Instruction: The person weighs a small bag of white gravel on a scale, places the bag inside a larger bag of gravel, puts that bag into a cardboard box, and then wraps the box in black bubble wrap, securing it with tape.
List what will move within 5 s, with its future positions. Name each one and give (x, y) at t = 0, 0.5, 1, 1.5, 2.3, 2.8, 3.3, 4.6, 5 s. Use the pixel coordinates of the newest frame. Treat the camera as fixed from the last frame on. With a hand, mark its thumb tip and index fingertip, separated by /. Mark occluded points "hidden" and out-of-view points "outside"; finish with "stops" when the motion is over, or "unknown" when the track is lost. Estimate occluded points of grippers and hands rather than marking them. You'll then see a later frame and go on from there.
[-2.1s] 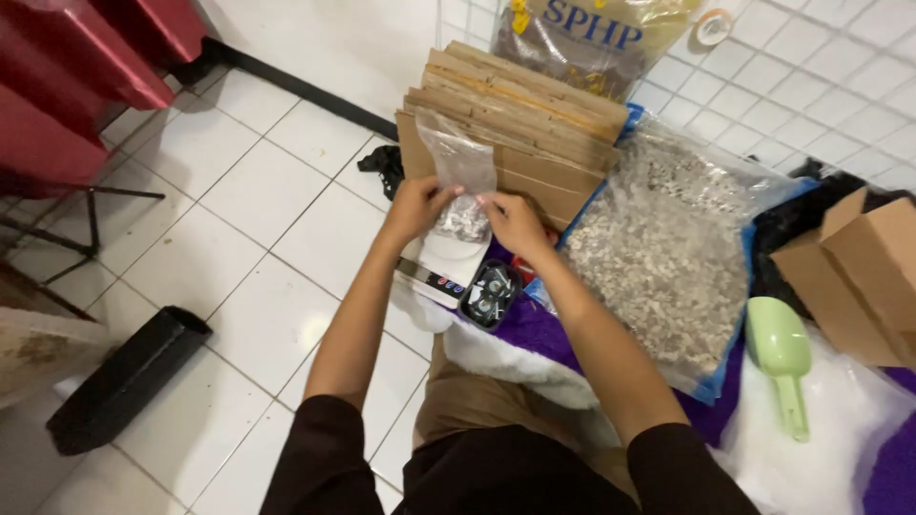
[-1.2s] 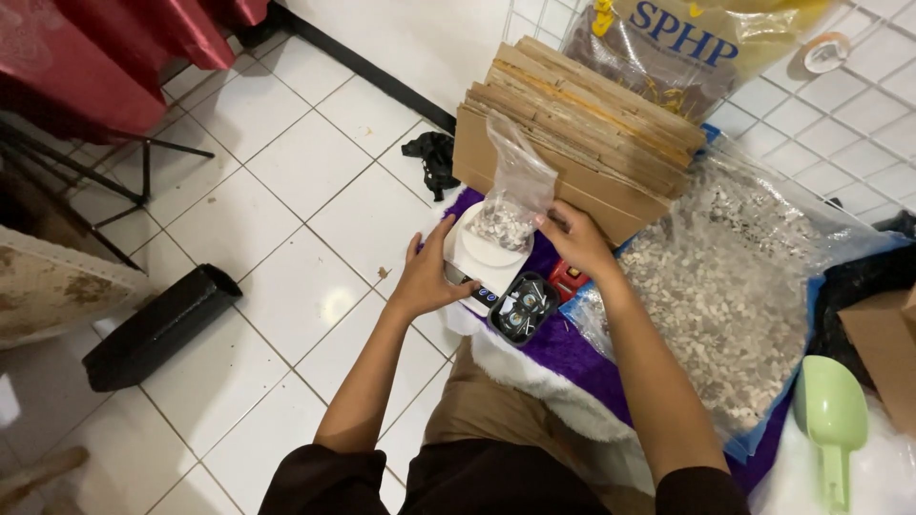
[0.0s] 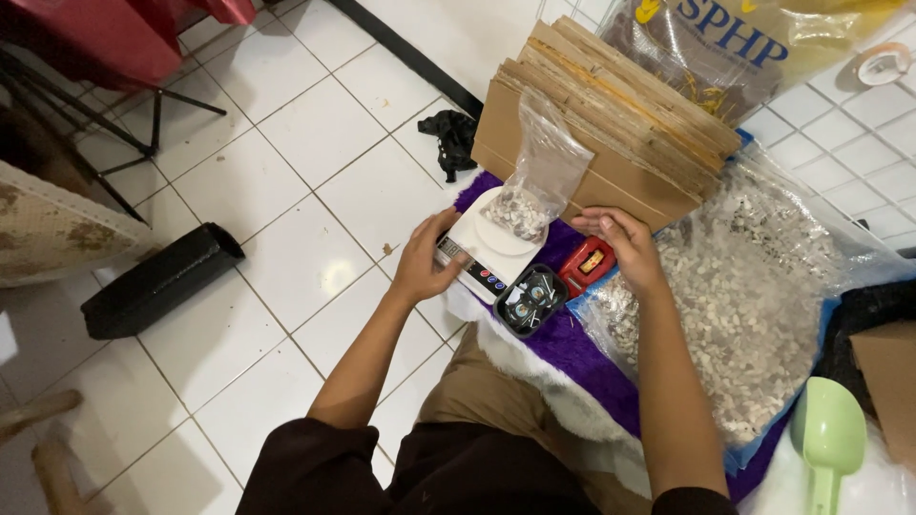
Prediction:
left hand: (465, 256)/(452, 210) (411, 237)/(433, 213) (411, 231)/(433, 218) stops
right hand: (604, 217)/(583, 209) (605, 217)/(585, 207) (602, 218)/(583, 209) (548, 221)/(548, 210) (550, 199)/(542, 211) stops

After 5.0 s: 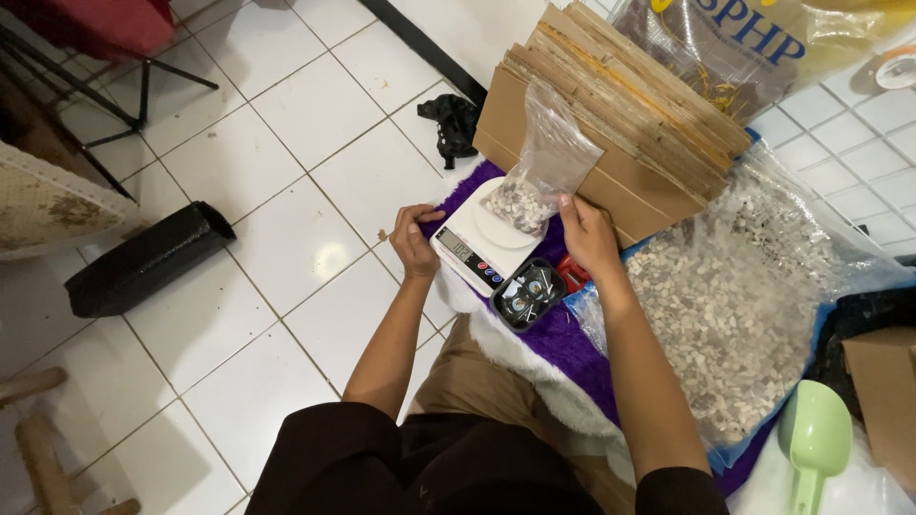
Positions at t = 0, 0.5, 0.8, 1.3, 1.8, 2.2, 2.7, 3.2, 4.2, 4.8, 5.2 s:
small clear bag of white gravel: (534, 183) (534, 183) (534, 183) (534, 183) (534, 183) (534, 183) (534, 183) (533, 182) (796, 341) stops
left hand: (408, 224)/(433, 213) (409, 223)/(435, 213) (408, 222)/(434, 212) (409, 223)/(434, 212) (408, 223)/(434, 213) (409, 223)/(434, 212) (409, 223)/(434, 213) (411, 224)/(437, 212) (767, 363)/(758, 297) (770, 340)/(760, 341) (781, 349)/(774, 349)
right hand: (562, 189)/(549, 203) (561, 189)/(550, 206) (561, 190)/(552, 207) (561, 189)/(549, 206) (561, 189)/(549, 203) (562, 188)/(549, 201) (562, 187)/(550, 205) (563, 199)/(553, 196) (829, 353)/(807, 343) (753, 328)/(757, 329) (753, 340)/(749, 380)

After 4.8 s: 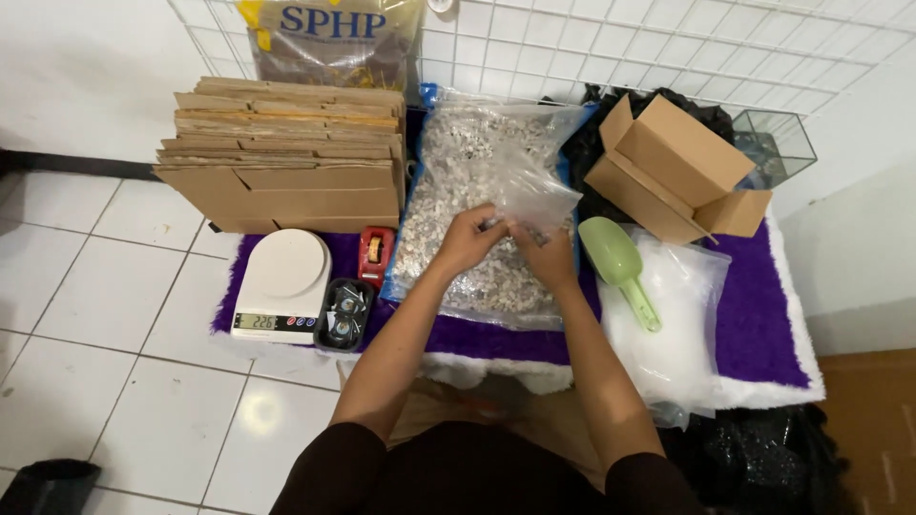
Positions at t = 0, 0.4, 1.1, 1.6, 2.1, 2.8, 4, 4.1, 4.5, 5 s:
small clear bag of white gravel: (527, 212) (522, 216) (510, 231) (516, 226) (505, 207) (501, 210) (499, 214) stops
left hand: (517, 223)/(514, 228) (516, 225)/(515, 228) (505, 218)/(511, 213) (497, 210)/(506, 198) (489, 199)/(483, 209) (479, 199)/(478, 209) (516, 229)/(506, 214) (517, 229)/(511, 214) (502, 206)/(512, 205) (505, 234)/(504, 213)
right hand: (502, 223)/(514, 220) (512, 230)/(533, 259) (529, 217)/(516, 201) (539, 204)/(533, 192) (532, 197)/(529, 221) (527, 204)/(536, 223) (497, 216)/(489, 203) (502, 218)/(501, 193) (514, 218)/(507, 194) (503, 240)/(505, 211)

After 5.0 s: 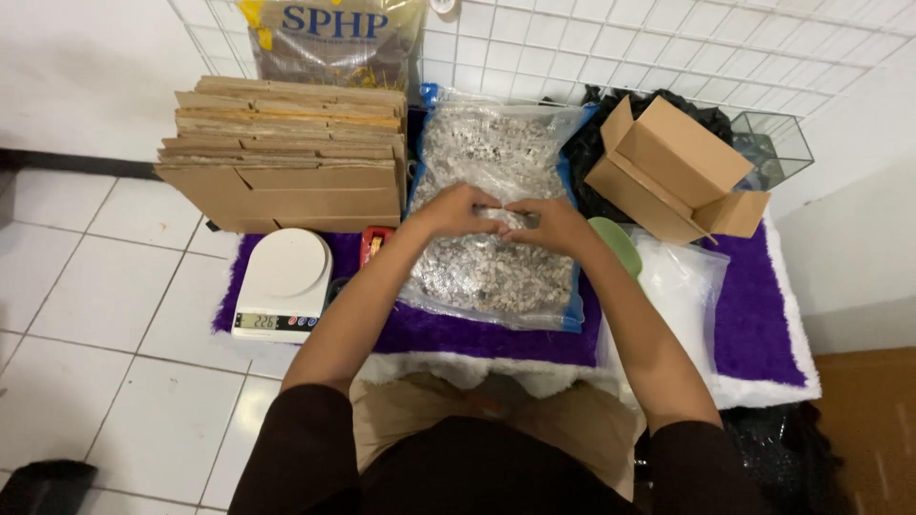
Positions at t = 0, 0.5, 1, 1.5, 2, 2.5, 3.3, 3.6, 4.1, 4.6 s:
small clear bag of white gravel: (502, 216) (504, 228) (502, 236) (505, 230) (502, 221) (497, 224) (501, 220) (500, 221) (501, 221) (493, 226)
left hand: (505, 230)/(504, 210) (498, 255)/(499, 223) (492, 263)/(487, 233) (496, 260)/(498, 231) (496, 247)/(493, 213) (496, 202)/(502, 178) (485, 224)/(480, 199) (494, 229)/(477, 200) stops
right hand: (503, 236)/(505, 208) (499, 258)/(503, 219) (503, 257)/(507, 232) (502, 252)/(506, 225) (495, 242)/(498, 210) (488, 240)/(496, 191) (529, 214)/(526, 213) (536, 211)/(533, 202) (530, 217)/(530, 213) (694, 212)/(686, 218)

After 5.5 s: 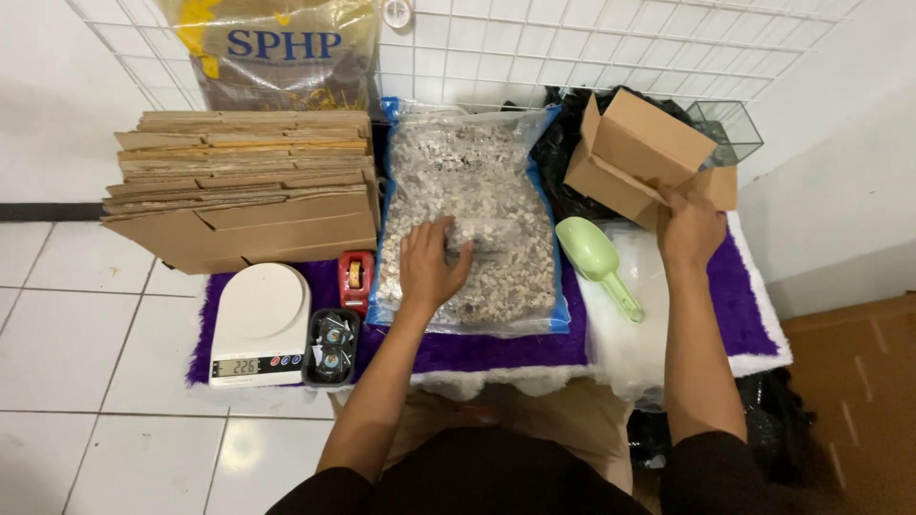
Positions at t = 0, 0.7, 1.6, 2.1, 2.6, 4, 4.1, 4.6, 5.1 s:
open cardboard box: (644, 163) (747, 279) stops
black plastic wrap sheet: hidden (611, 166) (611, 152) (521, 116) (458, 172) (470, 188) (472, 193) (472, 211) (470, 203)
left hand: (470, 245)/(451, 222) (467, 244)/(451, 221) (469, 244)/(453, 220) (469, 238)/(455, 211) (443, 200)/(439, 215) (461, 252)/(470, 232) (464, 251)/(460, 251) (499, 262)/(493, 254) (483, 261)/(481, 210)
right hand: (671, 202)/(656, 192) (723, 295)/(733, 279) (586, 166)/(589, 167) (485, 184)/(494, 182) (504, 208)/(501, 208) (504, 240)/(506, 235) (508, 240)/(508, 238) (514, 257)/(507, 252) (476, 253)/(489, 204)

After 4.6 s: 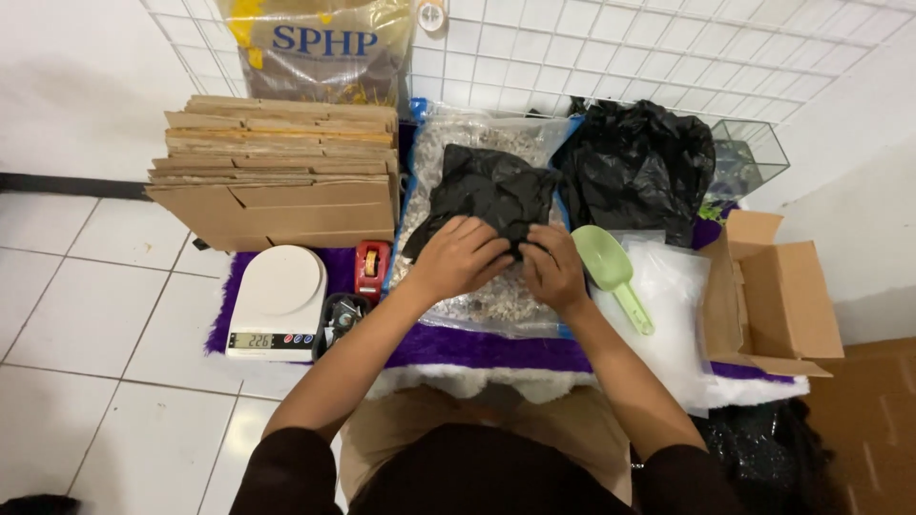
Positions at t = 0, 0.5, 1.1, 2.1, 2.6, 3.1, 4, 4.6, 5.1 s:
black plastic wrap sheet: (487, 200) (487, 197) (495, 226) (483, 238) (487, 243) (497, 232) (481, 237) (489, 229) (504, 239)
left hand: (510, 255)/(505, 246) (496, 257)/(497, 207) (493, 269)/(491, 227) (490, 236)/(504, 211) (493, 253)/(512, 231) (499, 251)/(499, 211) (494, 256)/(505, 217) (472, 211)/(452, 196) (504, 225)/(511, 213)
right hand: (526, 253)/(519, 247) (490, 248)/(506, 202) (495, 265)/(505, 236) (515, 235)/(505, 206) (515, 245)/(504, 212) (503, 249)/(504, 218) (498, 242)/(505, 222) (484, 255)/(506, 221) (485, 256)/(503, 221)

